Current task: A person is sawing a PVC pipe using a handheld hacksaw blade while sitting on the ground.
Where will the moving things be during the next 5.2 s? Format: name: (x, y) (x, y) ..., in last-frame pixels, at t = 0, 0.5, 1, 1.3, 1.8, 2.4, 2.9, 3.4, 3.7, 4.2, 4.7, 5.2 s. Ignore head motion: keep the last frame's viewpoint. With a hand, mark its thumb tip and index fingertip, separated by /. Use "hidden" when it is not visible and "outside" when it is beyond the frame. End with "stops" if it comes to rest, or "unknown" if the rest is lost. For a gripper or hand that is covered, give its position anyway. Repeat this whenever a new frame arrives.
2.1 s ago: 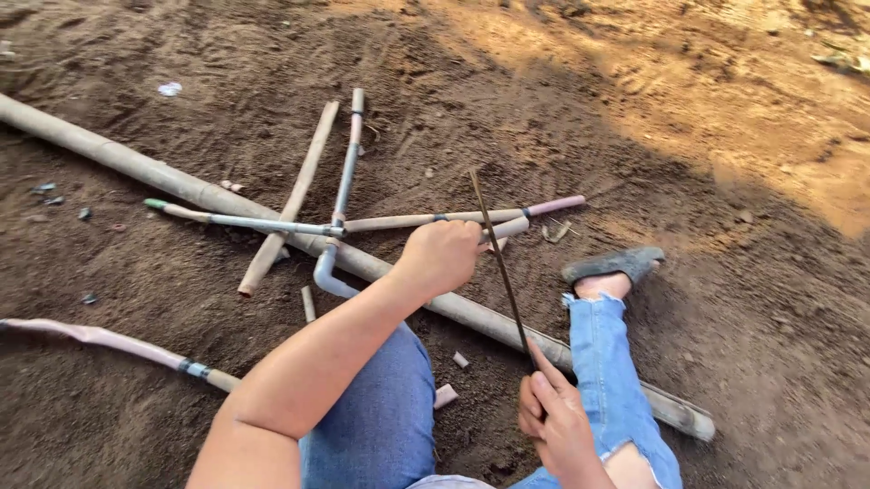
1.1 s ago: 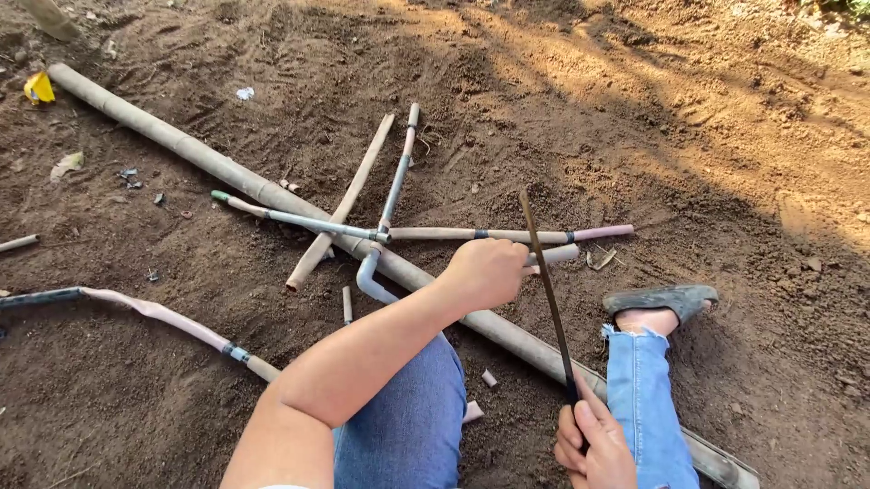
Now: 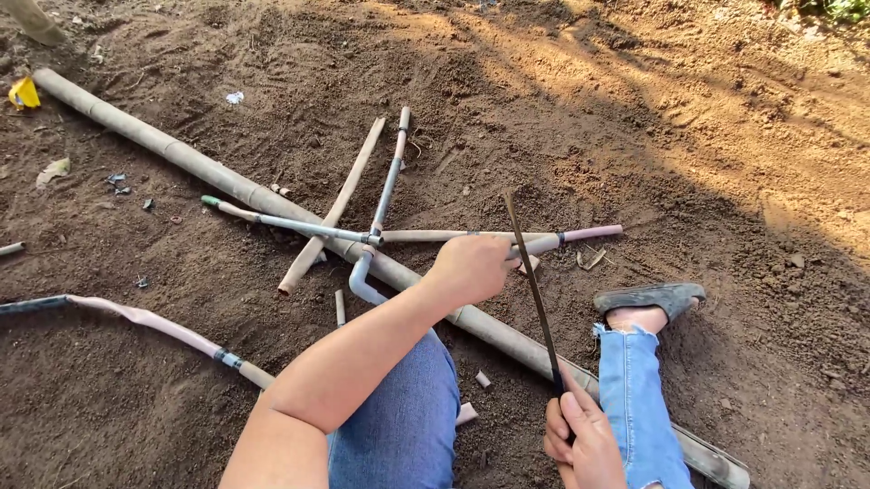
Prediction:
hacksaw blade with black grip: (537, 299) (542, 301) (554, 288) (548, 295) (558, 292) (556, 290) (554, 292) (537, 298) (523, 307) (534, 317) (532, 290) (528, 292)
short gray PVC pipe: (525, 249) (530, 250) (557, 286) (547, 276) (559, 285) (556, 279) (555, 282) (533, 266) (519, 266) (534, 293) (533, 273) (530, 276)
left hand: (513, 261)/(500, 265) (514, 263)/(499, 261) (532, 289)/(519, 278) (527, 286)/(514, 280) (537, 292)/(523, 287) (535, 287)/(523, 281) (532, 289)/(520, 285) (521, 282)/(507, 278) (506, 285)/(493, 282) (515, 302)/(503, 295) (517, 291)/(502, 284) (512, 287)/(499, 279)
right hand: (564, 394)/(551, 360) (570, 399)/(557, 367) (571, 388)/(563, 355) (573, 396)/(564, 362) (579, 388)/(569, 354) (577, 390)/(568, 356) (574, 387)/(564, 354) (566, 394)/(556, 362) (551, 397)/(538, 366) (551, 391)/(541, 359) (554, 386)/(542, 352) (552, 392)/(541, 360)

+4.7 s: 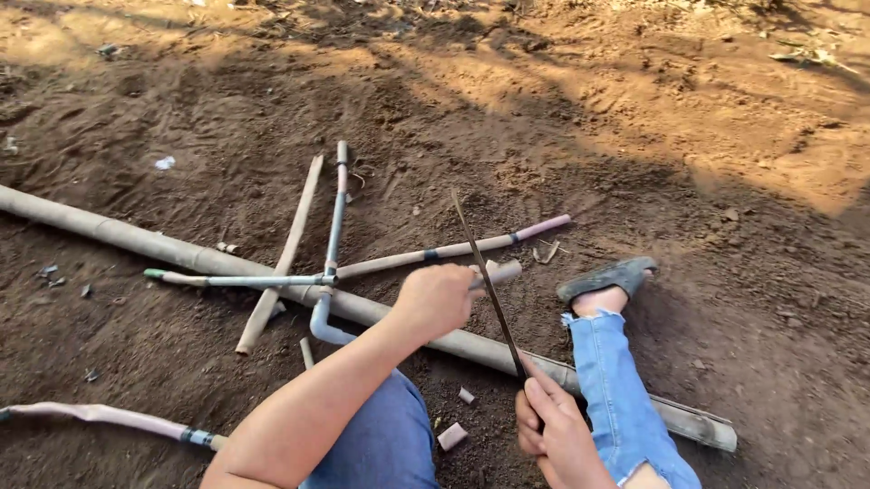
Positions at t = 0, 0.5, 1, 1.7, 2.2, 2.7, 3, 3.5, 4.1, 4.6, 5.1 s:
hacksaw blade with black grip: (492, 293) (489, 296) (495, 279) (514, 279) (500, 313) (507, 325) (509, 329) (513, 330) (557, 339) (566, 315) (495, 296)
short gray PVC pipe: (489, 277) (487, 281) (502, 291) (475, 258) (473, 252) (472, 257) (474, 259) (474, 259) (504, 260) (549, 294) (490, 285)
left hand: (478, 298)/(463, 294) (472, 295)/(459, 289) (483, 296)/(470, 294) (468, 273)/(454, 275) (459, 263)/(464, 266) (458, 272)/(459, 277) (460, 270)/(465, 274) (458, 272)/(457, 289) (491, 282)/(493, 278) (524, 304)/(512, 306) (470, 296)/(463, 303)
right hand: (529, 381)/(514, 351) (528, 388)/(514, 358) (532, 373)/(519, 342) (542, 397)/(535, 355) (541, 420)/(531, 380) (549, 434)/(536, 394) (553, 437)/(540, 399) (568, 438)/(553, 405) (613, 452)/(600, 417) (613, 431)/(602, 400) (544, 407)/(533, 376)

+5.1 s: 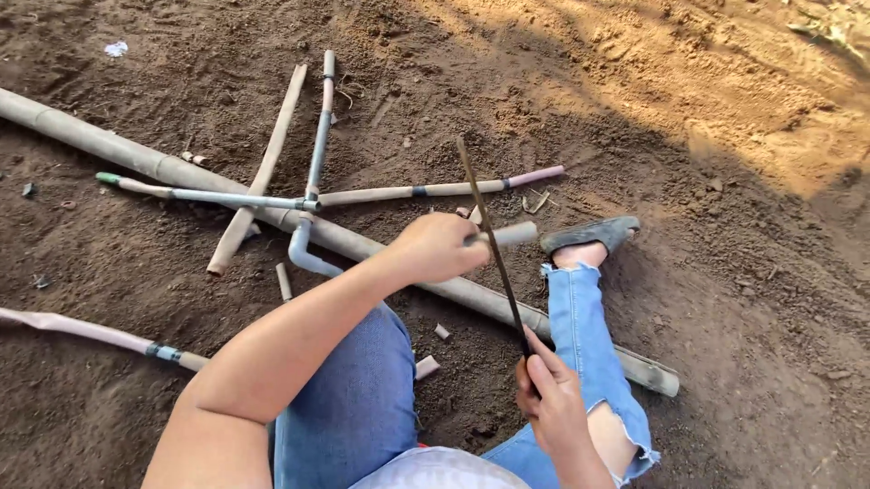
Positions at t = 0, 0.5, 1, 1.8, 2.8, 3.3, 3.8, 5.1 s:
hacksaw blade with black grip: (495, 250) (498, 272) (500, 260) (503, 286) (486, 263) stops
short gray PVC pipe: (499, 238) (489, 222) (504, 245) (508, 255) (492, 250) stops
left hand: (478, 247)/(466, 254) (472, 239)/(466, 251) (481, 257)/(467, 260) (488, 262)/(472, 261) (479, 262)/(467, 267) stops

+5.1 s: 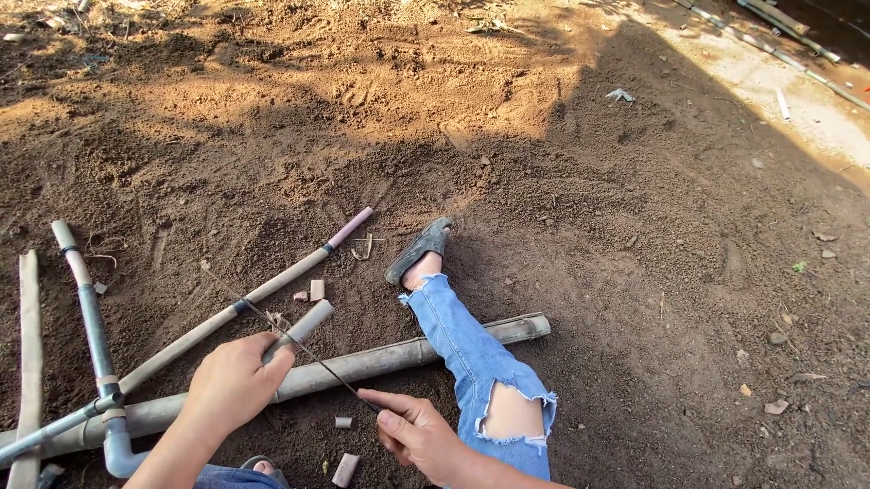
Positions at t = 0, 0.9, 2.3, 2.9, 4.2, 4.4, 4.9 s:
short gray PVC pipe: (299, 330) (294, 332) (296, 336) (287, 330) (300, 336) (320, 351) (297, 338)
left hand: (284, 353)/(279, 361) (282, 354)/(279, 363) (277, 355)/(266, 368) (275, 353)/(264, 369) (286, 358)/(287, 368) (295, 366)/(296, 370) (278, 349)/(280, 370)

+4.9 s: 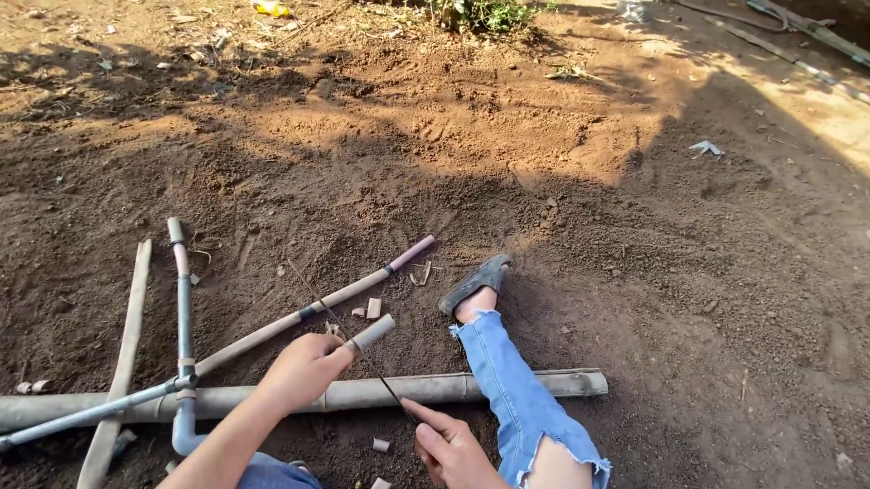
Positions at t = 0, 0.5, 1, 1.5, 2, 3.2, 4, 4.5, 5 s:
hacksaw blade with black grip: (353, 342) (361, 349) (370, 349) (371, 351) (364, 350) (363, 344) (362, 345) (358, 345) (352, 346)
short gray PVC pipe: (363, 340) (352, 327) (365, 330) (380, 346) (365, 335) (382, 348) (381, 350) (370, 340) (365, 342)
left hand: (346, 347)/(345, 367) (340, 345)/(345, 364) (352, 347)/(354, 366) (360, 364)/(357, 371) (350, 357)/(348, 363) (359, 366)/(353, 368) (362, 367)/(356, 367) (359, 365)/(352, 373) (352, 361)/(344, 374)

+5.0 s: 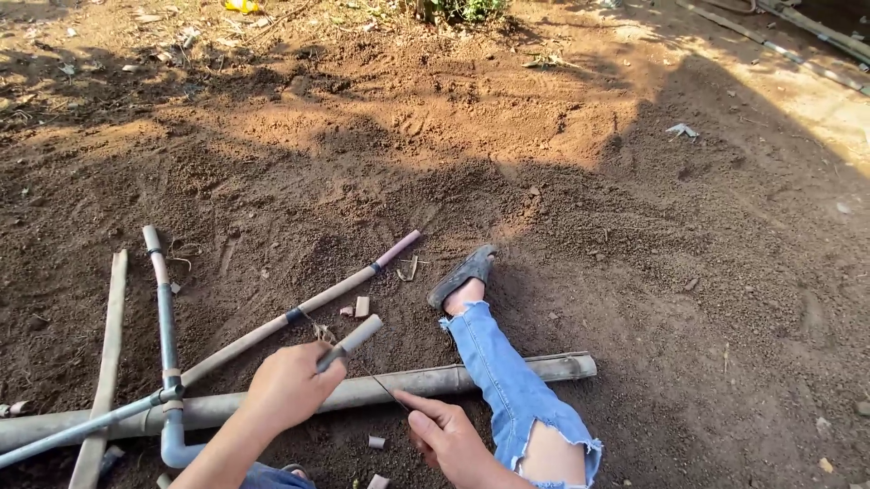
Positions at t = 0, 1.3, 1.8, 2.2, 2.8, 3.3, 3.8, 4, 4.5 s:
hacksaw blade with black grip: (339, 348) (354, 345) (359, 347) (343, 342) (327, 349) (333, 348) (317, 334) (317, 327) (321, 327)
short gray PVC pipe: (351, 342) (374, 347) (356, 327) (339, 325) (327, 350) (320, 347) (333, 343) (346, 350) (358, 353)
left hand: (338, 363)/(331, 376) (356, 366)/(351, 370) (348, 353)/(344, 352) (332, 346)/(325, 356) (318, 368)/(306, 372) (309, 365)/(300, 364) (328, 363)/(318, 371) (338, 375)/(330, 379) (349, 373)/(341, 382)
right hand: (411, 412)/(392, 391) (415, 407)/(394, 383) (428, 406)/(412, 386) (419, 408)/(399, 389) (407, 415)/(386, 394) (398, 412)/(377, 391) (407, 414)/(385, 392) (399, 408)/(378, 386) (408, 410)/(387, 387)

